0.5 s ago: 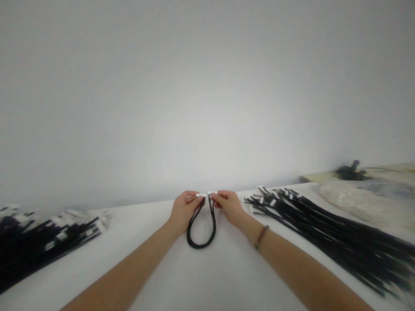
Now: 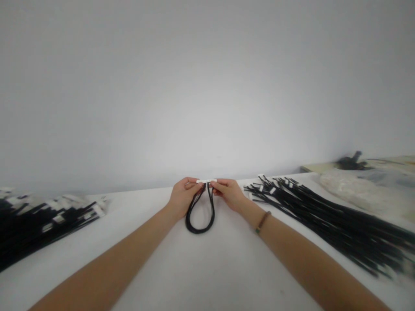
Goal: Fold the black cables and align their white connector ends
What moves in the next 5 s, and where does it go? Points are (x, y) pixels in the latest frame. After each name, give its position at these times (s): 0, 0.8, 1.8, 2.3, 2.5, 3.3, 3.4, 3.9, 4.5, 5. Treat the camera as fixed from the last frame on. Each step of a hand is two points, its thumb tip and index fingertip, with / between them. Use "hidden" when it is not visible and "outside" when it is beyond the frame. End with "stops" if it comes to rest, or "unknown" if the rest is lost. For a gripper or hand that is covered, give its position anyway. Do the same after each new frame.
black cable harness with white connectors: (198, 232) (199, 231) (198, 228) (172, 201) (197, 223) (201, 229) (201, 230) (208, 232) stops
left hand: (203, 184)/(200, 183) (202, 183)/(199, 182) (204, 175)/(200, 174) (212, 185)/(206, 173) (210, 180)/(203, 169) (197, 178)/(196, 184) (197, 177)/(196, 184) (204, 183)/(203, 183) (204, 183)/(201, 182) (203, 183)/(200, 181)

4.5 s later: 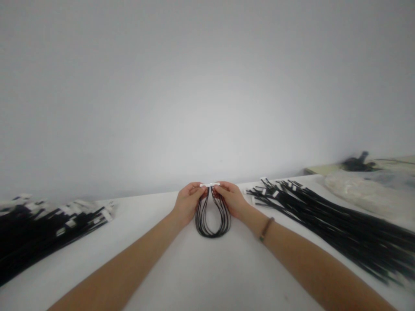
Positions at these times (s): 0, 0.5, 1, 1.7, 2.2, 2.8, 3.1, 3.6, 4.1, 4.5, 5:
black cable harness with white connectors: (212, 236) (213, 234) (213, 234) (213, 235) (224, 268) (214, 262) (214, 269) stops
left hand: (206, 187)/(204, 186) (206, 187)/(203, 185) (206, 187)/(203, 185) (207, 187)/(204, 186) (206, 191)/(207, 198) (208, 194)/(212, 193) (209, 198)/(213, 198) stops
right hand: (215, 187)/(214, 187) (215, 188)/(213, 187) (215, 188)/(214, 188) (215, 188)/(214, 189) (214, 190)/(214, 196) (215, 190)/(215, 196) (216, 192)/(220, 199) (215, 194)/(217, 200) (215, 193)/(216, 199) (215, 192)/(214, 196) (215, 202)/(216, 199)

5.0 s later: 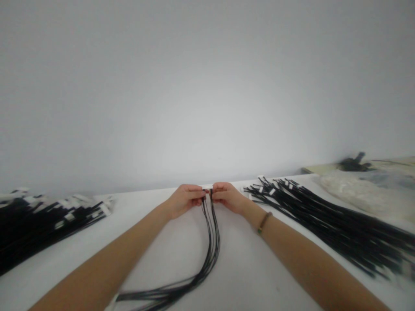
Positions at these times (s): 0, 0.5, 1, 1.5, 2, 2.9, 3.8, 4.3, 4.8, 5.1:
left hand: (206, 194)/(207, 195) (206, 193)/(207, 196) (207, 195)/(210, 197) (210, 197)/(210, 201) (203, 190)/(208, 192) (207, 191)/(209, 191) (207, 193)/(209, 186) (206, 191)/(208, 188) (206, 192)/(209, 185) (206, 183)/(210, 186)
right hand: (212, 198)/(213, 195) (212, 195)/(211, 193) (211, 194)/(206, 186) (211, 196)/(208, 188) (211, 193)/(207, 184) (212, 194)/(209, 186) (213, 194)/(210, 186) (212, 193)/(211, 187) (200, 206)/(201, 205) (198, 206)/(200, 205)

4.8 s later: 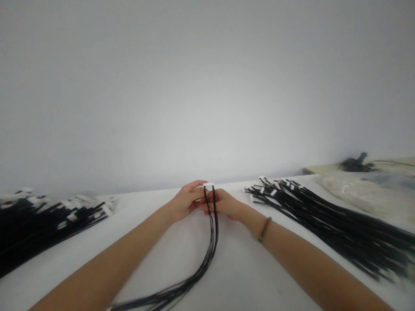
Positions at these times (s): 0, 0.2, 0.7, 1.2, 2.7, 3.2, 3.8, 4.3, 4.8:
black cable harness with white connectors: (206, 263) (207, 260) (204, 214) (180, 206) hidden hidden hidden hidden hidden
black cable harness with white connectors: hidden hidden hidden hidden hidden hidden (319, 225) (246, 191) (187, 226)
left hand: (207, 193)/(209, 186) (207, 183)/(211, 187) (183, 157)/(184, 158) (157, 134)/(156, 137) unknown
right hand: (201, 207)/(202, 205) (199, 207)/(201, 206) (196, 228)/(193, 226) (186, 261)/(183, 264) (187, 218)/(183, 220) (201, 247)/(201, 246) (328, 224)/(325, 226) (255, 200)/(253, 205) (222, 287)/(211, 248)

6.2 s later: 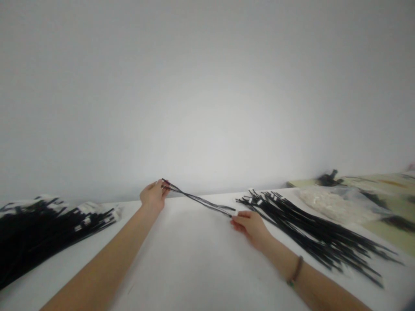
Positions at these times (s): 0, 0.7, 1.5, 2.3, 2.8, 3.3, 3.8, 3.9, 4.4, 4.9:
black cable harness with white connectors: (198, 200) (198, 217) (199, 235) stops
left hand: (163, 180)/(162, 181) (194, 175)/(195, 177) (199, 194)/(200, 197) stops
right hand: (232, 217)/(237, 215) (210, 177)/(209, 182) (205, 196)/(204, 199) stops

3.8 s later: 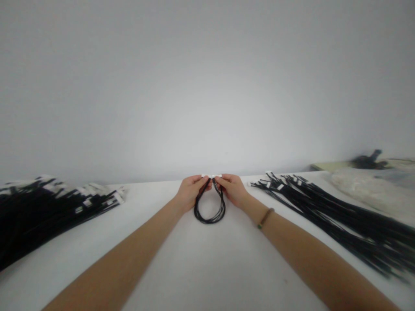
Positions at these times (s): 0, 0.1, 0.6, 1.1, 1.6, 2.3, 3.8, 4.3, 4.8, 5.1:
black cable harness with white connectors: (210, 221) (210, 221) (210, 221) (210, 221) (211, 219) (214, 214) (197, 200) (206, 220) (207, 223) (207, 224)
right hand: (216, 179)/(214, 181) (216, 178)/(214, 181) (216, 178)/(214, 181) (216, 178)/(214, 181) (219, 175)/(220, 173) (219, 172)/(214, 176) (229, 168)/(229, 172) (219, 175)/(221, 177) (217, 177)/(217, 179) (217, 178)/(218, 178)

